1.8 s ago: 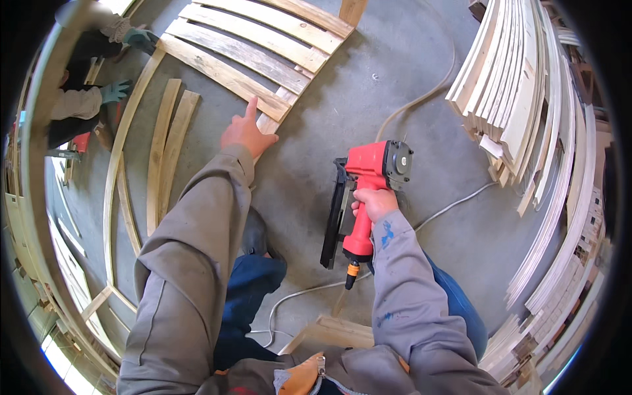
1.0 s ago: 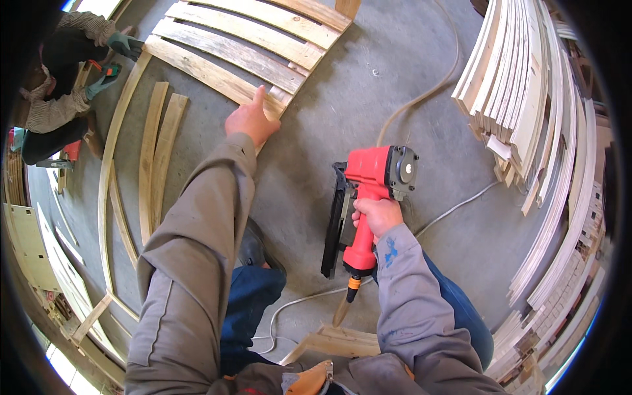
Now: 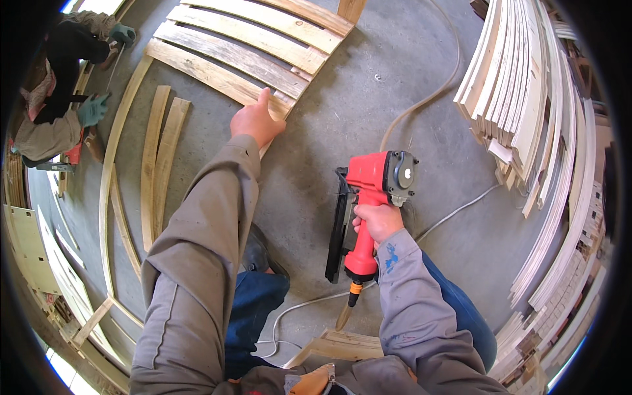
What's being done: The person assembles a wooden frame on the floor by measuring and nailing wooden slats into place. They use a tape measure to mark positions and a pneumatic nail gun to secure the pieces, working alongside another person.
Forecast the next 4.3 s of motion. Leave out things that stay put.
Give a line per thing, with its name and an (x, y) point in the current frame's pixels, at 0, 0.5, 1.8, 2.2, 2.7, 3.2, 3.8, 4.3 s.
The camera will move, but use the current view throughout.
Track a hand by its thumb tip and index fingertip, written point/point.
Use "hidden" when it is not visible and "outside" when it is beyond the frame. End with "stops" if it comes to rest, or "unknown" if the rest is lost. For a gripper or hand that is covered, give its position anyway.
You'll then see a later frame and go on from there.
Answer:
red pneumatic nail gun: (369, 201) (368, 200) (369, 201) (365, 207) (359, 217) (359, 211) (365, 207) (361, 218)
short wooden slat: (219, 76) (218, 76) (219, 78) (213, 89) stops
left hand: (280, 124)/(264, 91) (280, 124)/(264, 91) (281, 127)/(261, 87) (262, 161)/(233, 118) (219, 197)/(205, 166) (239, 202)/(227, 173) (327, 375)/(326, 338) (368, 389)/(387, 364)
right hand: (356, 208)/(357, 208) (358, 208)/(357, 208) (356, 207)/(356, 207) (350, 208)/(350, 206) (337, 206)/(342, 193) (334, 204)/(342, 191) (339, 202)/(345, 189) (350, 201)/(350, 197)

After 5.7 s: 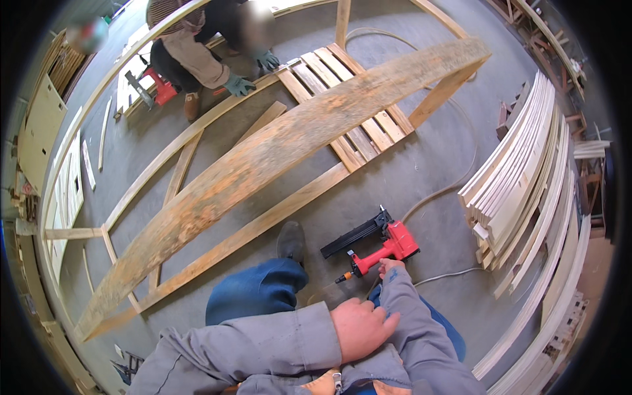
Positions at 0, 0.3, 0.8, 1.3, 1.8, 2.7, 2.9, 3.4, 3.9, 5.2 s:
left hand: (376, 334)/(392, 316) (381, 325)/(389, 314) (395, 305)/(399, 297) (385, 309)/(390, 296) (367, 324)/(384, 300) (370, 318)/(385, 300) (368, 319)/(383, 301) (368, 321)/(383, 303) (377, 324)/(381, 309) (381, 299)/(388, 289)
right hand: (380, 259)/(380, 263) (391, 262)/(391, 265) (426, 235)/(433, 230) (389, 221)/(398, 215) (403, 152)/(420, 135) (401, 124)/(416, 107) (398, 126)/(410, 110) (405, 141)/(412, 123) (413, 137)/(427, 120) (395, 223)/(396, 204)

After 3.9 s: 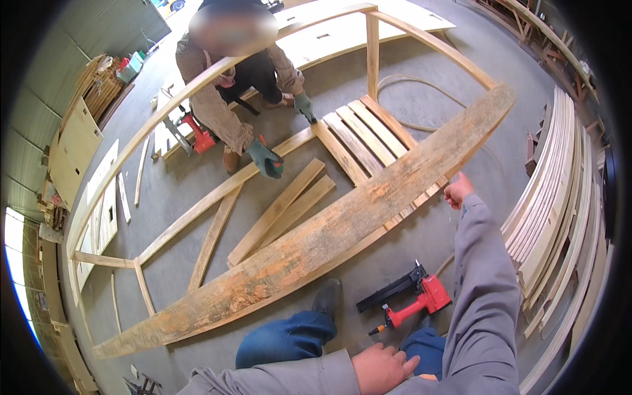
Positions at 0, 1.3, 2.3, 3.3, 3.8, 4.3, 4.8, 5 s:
left hand: (405, 377)/(411, 364) (411, 354)/(419, 345) (396, 370)/(415, 348) (404, 365)/(419, 350) (409, 363)/(414, 357) (408, 363)/(417, 353) (400, 367)/(414, 353) (399, 368)/(416, 354)
right hand: (447, 191)/(460, 171) (429, 278)/(431, 259) (436, 339)/(445, 313) (431, 337)/(440, 311) (436, 333)/(446, 308) stops

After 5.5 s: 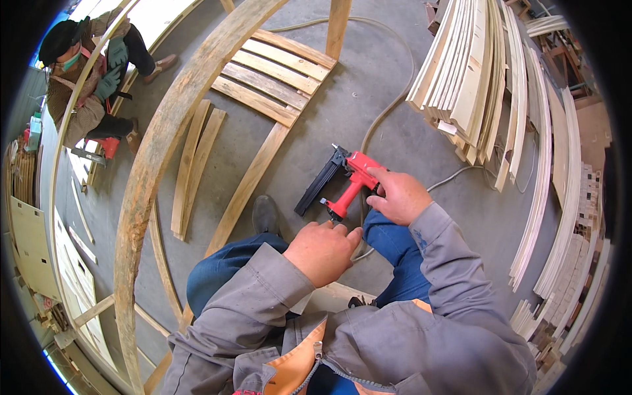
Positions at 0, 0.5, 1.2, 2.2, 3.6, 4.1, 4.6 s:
green tape measure: (118, 146) (118, 146) (118, 146) hidden (298, 253) (308, 201) (288, 151)
left hand: (344, 260)/(355, 233) (351, 256)/(355, 237) (243, 175)/(229, 157) (162, 191)/(160, 184) (317, 234)/(308, 198) (308, 218)/(309, 185) (294, 175)/(289, 161)
right hand: (373, 201)/(371, 176) (376, 202)/(375, 174) (317, 181)/(317, 146) (321, 193)/(324, 165) (320, 225)/(321, 206) (316, 202)/(316, 186) (297, 168)/(296, 159)

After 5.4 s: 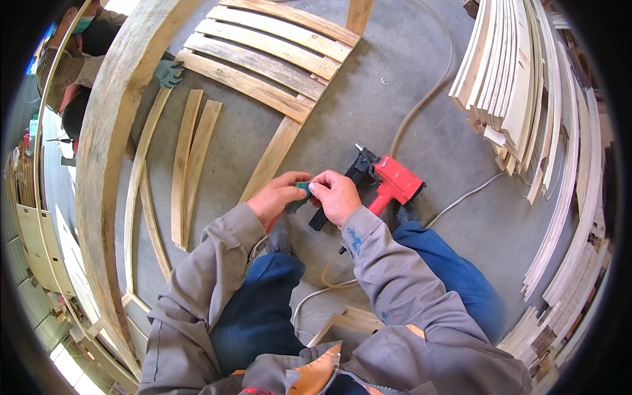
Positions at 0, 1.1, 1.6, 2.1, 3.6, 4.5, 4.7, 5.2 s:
green tape measure: (300, 193) (249, 208) (249, 206) (249, 200) (284, 188) (225, 178) (234, 166) (239, 167)
left hand: (307, 196)/(309, 179) (257, 210)/(255, 194) (256, 208)/(254, 195) (255, 199)/(254, 184) (287, 196)/(283, 182) (229, 171)/(229, 176) (240, 161)/(238, 164) (243, 161)/(240, 166)
right hand: (310, 185)/(310, 187) (315, 100)/(325, 78) (320, 97)/(326, 79) (224, 43)/(245, 10) (305, 175)/(310, 161) (391, 116)/(391, 119) (403, 144)/(403, 144) (396, 145)/(397, 144)

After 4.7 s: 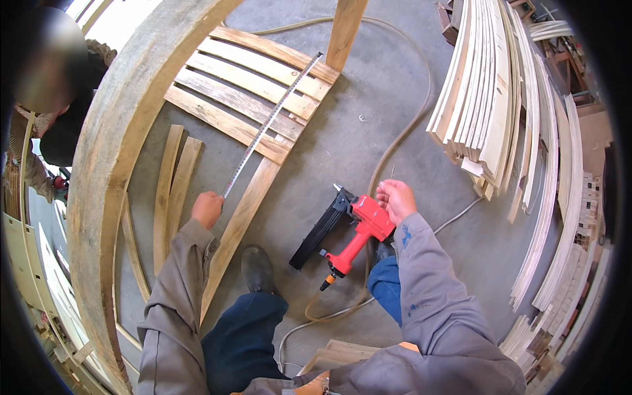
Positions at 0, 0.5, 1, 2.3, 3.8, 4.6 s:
green tape measure: (216, 205) (220, 206) (223, 212) (225, 215) stops
left hand: (222, 201)/(220, 203) (225, 200)/(222, 205) (229, 205)/(226, 209) (230, 206)/(229, 211) stops
right hand: (381, 183)/(381, 182) (375, 185)/(376, 183) (345, 179)/(349, 172) (286, 168)/(300, 143) (284, 162)/(292, 152) (281, 163)/(292, 153)

